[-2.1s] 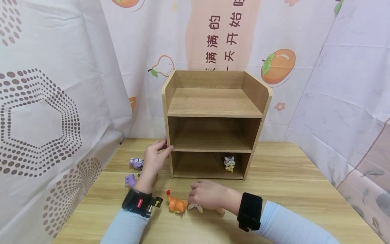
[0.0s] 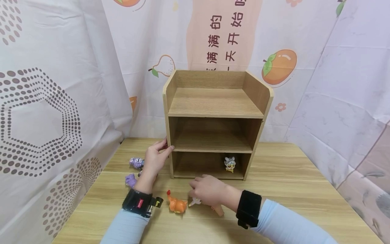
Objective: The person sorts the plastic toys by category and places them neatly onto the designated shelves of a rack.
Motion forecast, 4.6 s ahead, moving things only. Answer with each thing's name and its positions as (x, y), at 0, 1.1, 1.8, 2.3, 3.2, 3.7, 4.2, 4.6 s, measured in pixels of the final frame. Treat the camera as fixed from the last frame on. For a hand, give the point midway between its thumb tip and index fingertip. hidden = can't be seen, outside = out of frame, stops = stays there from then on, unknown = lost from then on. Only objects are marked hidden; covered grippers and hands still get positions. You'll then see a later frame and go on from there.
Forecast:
yellow figurine with gray pointy-eared hood: (196, 201) (199, 184) (205, 172) (211, 167) (212, 163) stops
right hand: (199, 201) (202, 187) (208, 173) (214, 168) (215, 163) stops

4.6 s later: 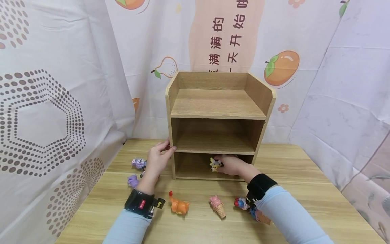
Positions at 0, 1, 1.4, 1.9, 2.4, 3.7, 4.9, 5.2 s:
right hand: (219, 165) (221, 166) (218, 171) (210, 175) (200, 185) (186, 214) (183, 212) (183, 211)

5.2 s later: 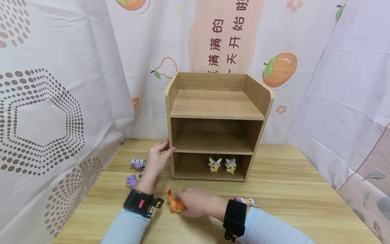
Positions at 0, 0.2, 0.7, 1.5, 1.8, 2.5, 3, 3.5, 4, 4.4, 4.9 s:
orange figurine with flame tail: (177, 205) (177, 204) (178, 203) (178, 203) (178, 201) (180, 192) (185, 181) (190, 174) (192, 170) (192, 167) (193, 165)
right hand: (182, 210) (183, 210) (183, 208) (183, 206) (182, 205) (183, 195) (189, 187) (194, 179) (197, 174) stops

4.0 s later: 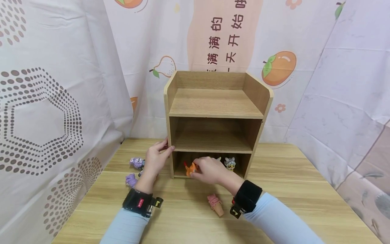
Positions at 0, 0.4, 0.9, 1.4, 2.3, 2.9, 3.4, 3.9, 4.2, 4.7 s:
right hand: (196, 173) (196, 171) (196, 171) (195, 170) (195, 171) (194, 167) (195, 168) (195, 168) (194, 165) (198, 165)

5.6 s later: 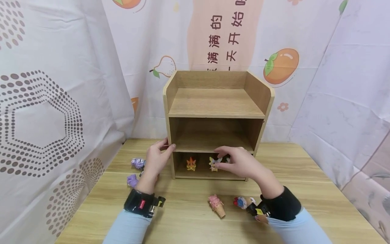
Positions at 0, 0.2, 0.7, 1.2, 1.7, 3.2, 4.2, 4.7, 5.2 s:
red, blue and white ice cream toy: (243, 203) (243, 203) (243, 203) (243, 203) (243, 203) (243, 203) (240, 202) (239, 197) (240, 193)
right hand: (219, 160) (228, 158) (248, 164) (249, 171) (246, 183) (243, 206) (243, 207) (242, 203) (243, 199)

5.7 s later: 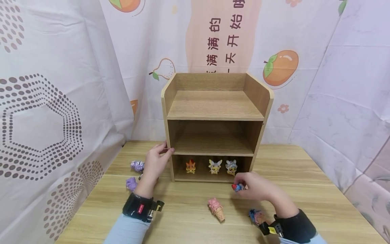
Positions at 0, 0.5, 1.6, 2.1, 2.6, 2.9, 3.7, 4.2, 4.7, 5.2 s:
red, blue and white ice cream toy: (239, 187) (242, 178) (247, 160) (250, 156) (249, 154) (246, 148) (239, 137) (237, 137) (235, 136) (234, 136)
right hand: (241, 191) (242, 181) (250, 162) (253, 158) (253, 155) (251, 148) (243, 136) (241, 134) (239, 132) (239, 132)

